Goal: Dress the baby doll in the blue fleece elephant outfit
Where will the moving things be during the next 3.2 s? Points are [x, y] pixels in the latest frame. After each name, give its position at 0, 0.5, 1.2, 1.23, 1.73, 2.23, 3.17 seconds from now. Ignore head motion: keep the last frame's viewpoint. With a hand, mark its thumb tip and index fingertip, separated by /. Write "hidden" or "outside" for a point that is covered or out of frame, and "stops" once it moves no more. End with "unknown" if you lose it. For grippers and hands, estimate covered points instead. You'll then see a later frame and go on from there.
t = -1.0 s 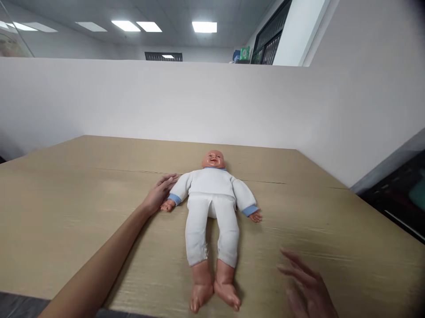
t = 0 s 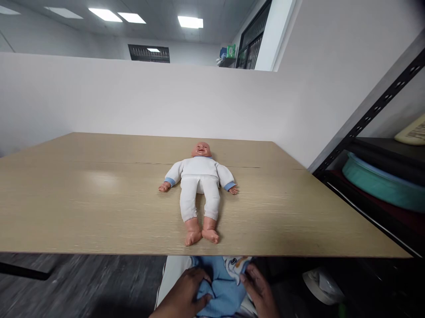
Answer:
blue fleece elephant outfit: [223, 284] [223, 265] [211, 163] [211, 162] [207, 172] [208, 170] [212, 179]
left hand: [210, 305]/[212, 288] [206, 293]/[216, 223] [212, 148]/[207, 139] [211, 146]/[206, 137] [214, 148]/[213, 131] [203, 154]/[209, 146] unknown
right hand: [242, 274]/[239, 268] [234, 243]/[242, 246] [264, 106]/[238, 133] [262, 109]/[237, 133] [223, 164]/[217, 158] [219, 161]/[210, 146] [221, 179]/[209, 173]

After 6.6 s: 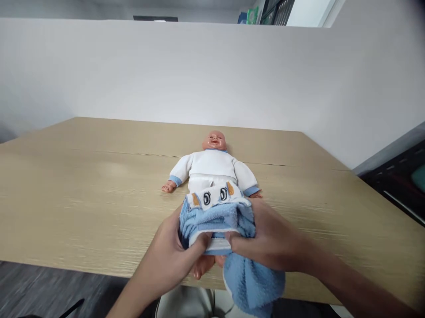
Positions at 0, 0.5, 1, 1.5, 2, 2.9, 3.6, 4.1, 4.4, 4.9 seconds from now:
blue fleece elephant outfit: [229, 234] [218, 220] [219, 217] [216, 235] [212, 238] [215, 234] [216, 218] [219, 218] [225, 220] [229, 221]
left hand: [211, 226]/[208, 214] [203, 210]/[204, 209] [199, 209]/[202, 194] [194, 236]/[197, 209] [188, 235]/[191, 227] [192, 231]/[190, 215] [193, 210]/[199, 198] [196, 217]/[197, 194] [196, 205]/[194, 181] [235, 205]/[231, 200]
right hand: [229, 235]/[227, 234] [217, 218]/[211, 213] [212, 209]/[213, 211] [212, 220]/[217, 226] [212, 230]/[213, 228] [213, 233]/[208, 225] [214, 218]/[215, 209] [231, 201]/[222, 191] [238, 201]/[228, 193] [244, 208]/[229, 197]

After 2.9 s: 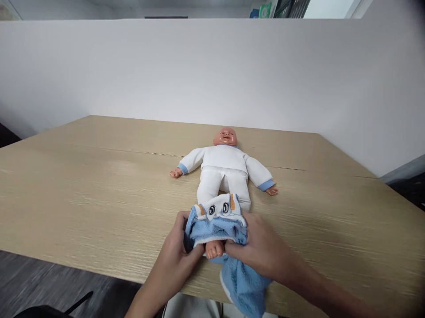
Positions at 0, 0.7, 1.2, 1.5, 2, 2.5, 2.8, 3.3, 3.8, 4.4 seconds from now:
blue fleece elephant outfit: [229, 243] [230, 226] [234, 226] [240, 229] [245, 230] [254, 231] stops
left hand: [204, 238]/[202, 220] [206, 216]/[212, 203] [209, 225]/[210, 198] [210, 211]/[206, 184] [254, 214]/[247, 208] [251, 230]/[254, 225] [258, 215]/[265, 218] [246, 230]/[253, 231] [240, 251]/[251, 246] [247, 236]/[254, 232]
right hand: [227, 243]/[222, 233] [228, 225]/[228, 216] [247, 208]/[236, 196] [254, 208]/[241, 198] [263, 217]/[243, 203] [268, 203]/[248, 199] [288, 252]/[258, 239] [285, 230]/[254, 219] [287, 247]/[247, 218] [278, 224]/[246, 210]

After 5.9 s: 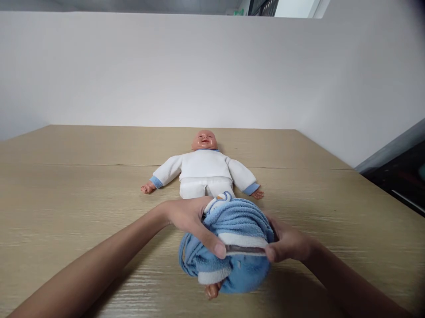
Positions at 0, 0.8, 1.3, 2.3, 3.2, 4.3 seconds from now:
blue fleece elephant outfit: [230, 243] [233, 267] [229, 273] [224, 256] [218, 242] [213, 232]
left hand: [224, 261]/[237, 245] [238, 252]/[245, 250] [228, 274]/[228, 232] [223, 256]/[233, 227] [197, 255]/[200, 224] unknown
right hand: [269, 262]/[231, 232] [247, 281]/[242, 235] [252, 273]/[246, 244] [250, 251]/[250, 228] [237, 203]/[233, 203] [234, 205]/[230, 203]

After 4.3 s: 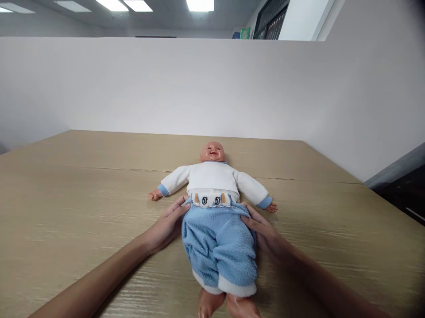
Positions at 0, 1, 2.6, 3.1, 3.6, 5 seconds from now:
blue fleece elephant outfit: [220, 240] [217, 237] [215, 223] [215, 228] [214, 226] [210, 226]

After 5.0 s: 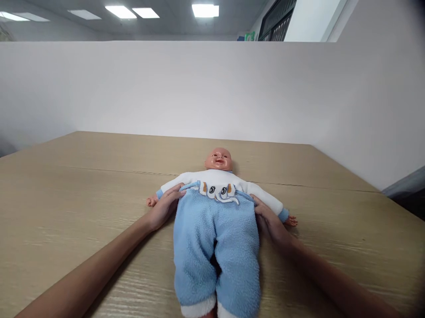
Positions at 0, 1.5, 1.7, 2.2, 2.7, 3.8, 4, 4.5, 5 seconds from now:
left hand: [188, 191]/[190, 194] [196, 188]/[198, 188] [195, 191]/[193, 198] [195, 204]/[197, 194] unknown

